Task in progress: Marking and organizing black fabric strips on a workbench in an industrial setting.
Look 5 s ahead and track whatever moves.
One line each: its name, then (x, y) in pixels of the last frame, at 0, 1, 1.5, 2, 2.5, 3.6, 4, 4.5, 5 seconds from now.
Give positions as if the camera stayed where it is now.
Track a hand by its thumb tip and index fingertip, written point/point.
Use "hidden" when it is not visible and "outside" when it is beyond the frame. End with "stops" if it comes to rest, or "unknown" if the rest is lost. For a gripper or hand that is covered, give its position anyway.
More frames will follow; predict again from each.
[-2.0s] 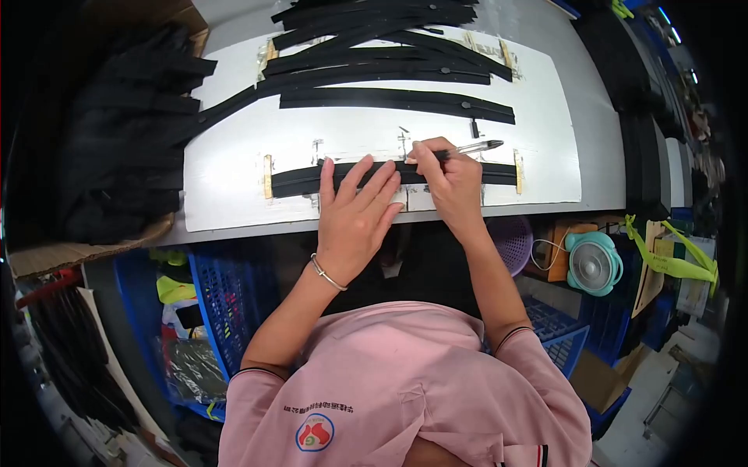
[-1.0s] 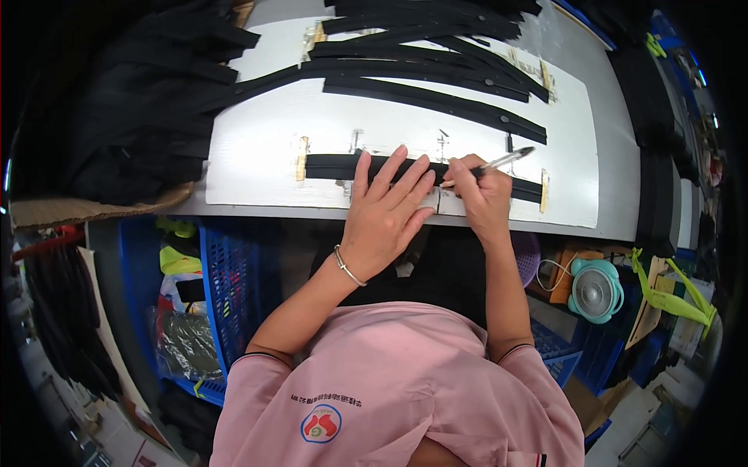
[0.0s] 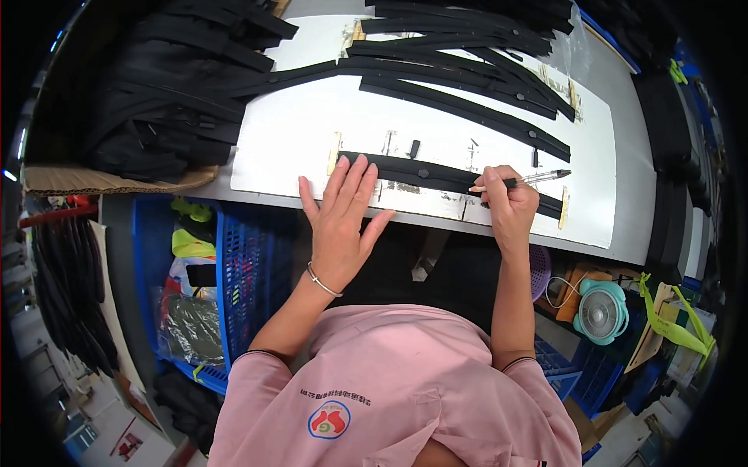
clear pen with black grip: (521, 181) (435, 140) (427, 154) (456, 239) (490, 134) (549, 240) (537, 245) (523, 252) (537, 249)
black zipper strip: (453, 180) hidden hidden (454, 179) (481, 101) (476, 106) stops
black zipper strip: (276, 81) (276, 81) (276, 81) (276, 81) (285, 81) (474, 144) (475, 151) (457, 180) (448, 181)
right hand: (486, 171)/(477, 179) (392, 145)/(397, 148) (386, 161)/(395, 172) (445, 197)/(446, 168) (485, 127)/(475, 101) (546, 214)/(557, 193) (541, 218)/(555, 198) (523, 222)/(537, 204) (540, 222)/(550, 203)

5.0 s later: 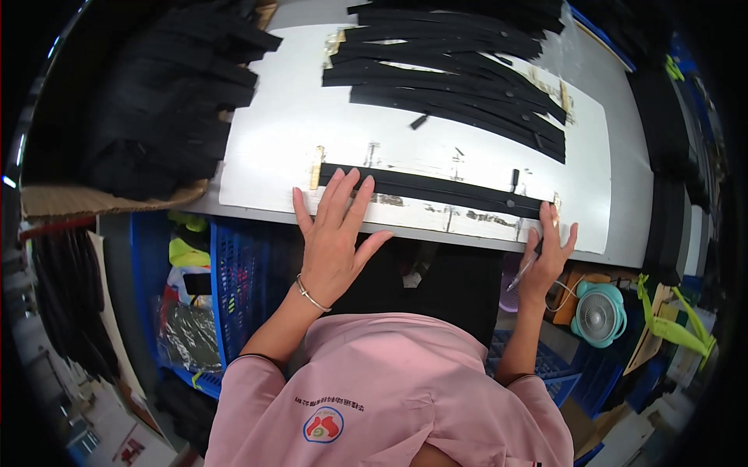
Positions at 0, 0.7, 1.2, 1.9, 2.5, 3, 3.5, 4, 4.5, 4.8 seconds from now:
clear pen with black grip: (528, 257) (458, 174) (428, 166) (429, 177) (503, 182) (502, 185) (491, 183) (562, 199) (547, 198) (547, 201)
black zipper strip: (435, 190) (432, 185) (431, 185) (436, 187) (440, 186) (441, 187) (444, 188) (450, 187) (446, 188) (443, 187)
left hand: (381, 234)/(369, 182) (385, 224)/(363, 176) (388, 223)/(362, 175) (385, 225)/(363, 176) (377, 223)/(355, 175) (437, 196)/(441, 184) (434, 195)/(434, 189) (454, 198)/(456, 191) (501, 207)/(507, 198) (501, 207)/(505, 198)
right hand: (532, 229)/(542, 209) (418, 165)/(411, 158) (383, 162)/(387, 160) (382, 184)/(386, 192) (471, 168)/(465, 179) (467, 171)/(464, 182) (457, 185)/(454, 192) (535, 184)/(524, 190) (522, 183)/(518, 188) (524, 192)/(518, 198)

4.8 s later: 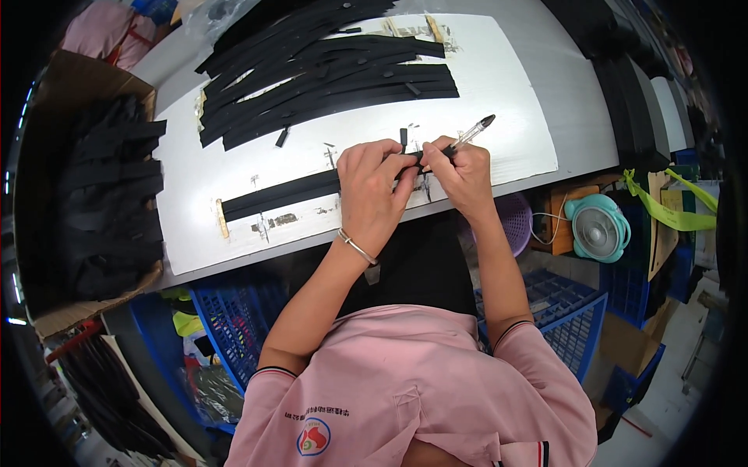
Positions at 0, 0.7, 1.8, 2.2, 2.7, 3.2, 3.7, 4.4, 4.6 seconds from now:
clear pen with black grip: (458, 144) (504, 145) (285, 126) (204, 117) (206, 115) (198, 124) (199, 122) (166, 188) (175, 193)
black zipper strip: (339, 182) (330, 122) (316, 124) stops
large cardboard box: (88, 193) (88, 193) (88, 193) (88, 193) (97, 211) (85, 212) stops
bunch of black zipper strips: (111, 198) (111, 198) (111, 198) (111, 198) (111, 198) (111, 198) (111, 198) (116, 217) (116, 216)
left hand: (409, 174)/(408, 163) (402, 154)/(391, 108) (170, 251)/(155, 253) (178, 277)/(172, 281) (163, 265)/(170, 271) (161, 276)/(174, 277) (175, 281)/(190, 276) (154, 228)/(170, 222) (165, 226)/(179, 222)
right hand: (425, 148)/(425, 156) (473, 135)/(459, 150) (248, 125)/(244, 115) (179, 125)/(180, 105) (180, 119)/(183, 109) (175, 125)/(178, 117) (172, 129)/(176, 112) (152, 202)/(146, 174) (167, 201)/(149, 179)

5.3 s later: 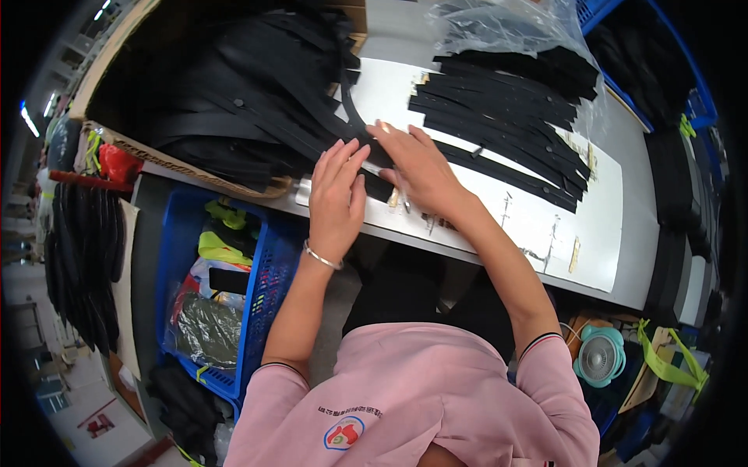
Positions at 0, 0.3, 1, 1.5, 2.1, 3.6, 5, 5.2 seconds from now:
clear pen with black grip: (394, 173) (495, 206) (497, 273) (539, 289) (525, 359) (556, 354) (594, 257) (585, 257)
black zipper strip: (496, 170) (530, 185) stops
black zipper strip: (298, 152) (309, 144) (447, 198) (498, 225) (504, 218) (510, 222) (491, 223) (488, 224)
black zipper strip: (310, 107) (378, 121) stops
left hand: (357, 180)/(363, 156) (354, 185)/(368, 167) (491, 231)/(498, 219) (506, 258)/(523, 236) (503, 243)/(518, 224) (508, 243)/(520, 225) (516, 267)/(531, 243) (518, 269)/(532, 244)
right hand: (388, 171)/(375, 130) (476, 191)/(481, 164) (487, 257)/(507, 234) (528, 270)/(552, 251) (531, 348)/(547, 353) (558, 349)/(547, 343) (577, 239)/(563, 239) (564, 232)/(560, 232)

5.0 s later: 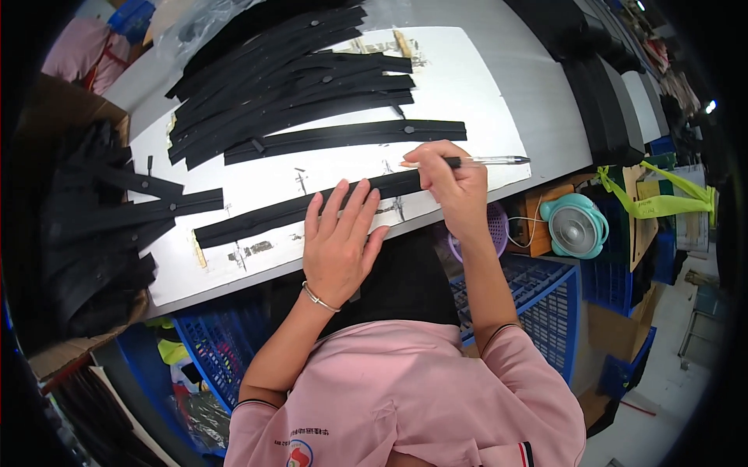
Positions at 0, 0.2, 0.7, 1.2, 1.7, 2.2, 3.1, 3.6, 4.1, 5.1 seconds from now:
clear pen with black grip: (465, 161) (457, 165) (464, 210) (474, 189) (442, 166) (442, 164) (444, 151) (360, 164) (358, 172) (366, 161)
right hand: (424, 155)/(409, 166) (409, 155)/(405, 156) (439, 187)/(439, 165) (429, 168)/(426, 152) (399, 162)/(399, 167) (400, 168)/(401, 180) (400, 155)/(398, 166) (316, 181)/(325, 182) (319, 197)/(325, 196) (328, 182)/(330, 188)

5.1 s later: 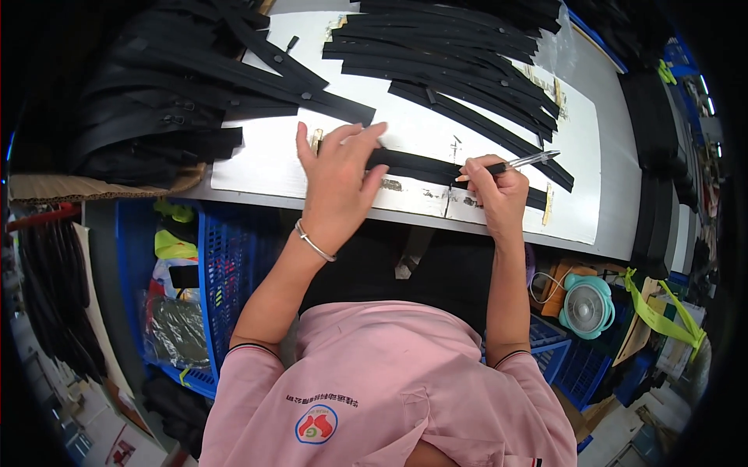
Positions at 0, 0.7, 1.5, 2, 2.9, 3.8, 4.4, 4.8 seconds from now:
clear pen with black grip: (508, 166) (514, 165) (417, 133) (411, 147) (483, 149) (512, 235) (554, 238) (548, 202)
black zipper strip: (435, 170) (431, 171) (426, 172) (425, 173) (461, 98) (492, 124) stops
black zipper strip: (275, 86) (275, 86) (275, 86) (275, 86) (261, 88) (452, 180) stops
left hand: (382, 173)/(384, 128) (379, 202)/(359, 153) (383, 203)/(361, 157) (384, 203)/(361, 156) (291, 93)/(301, 82) (481, 212)/(494, 189) (496, 200)/(500, 191) (496, 203)/(502, 196)
right hand: (469, 163)/(463, 169) (478, 159)/(470, 163) (373, 142)/(380, 144) (368, 160)/(377, 161) (482, 134)/(474, 103) (501, 217)/(527, 193) (536, 209)/(547, 191) (523, 186)/(516, 189)

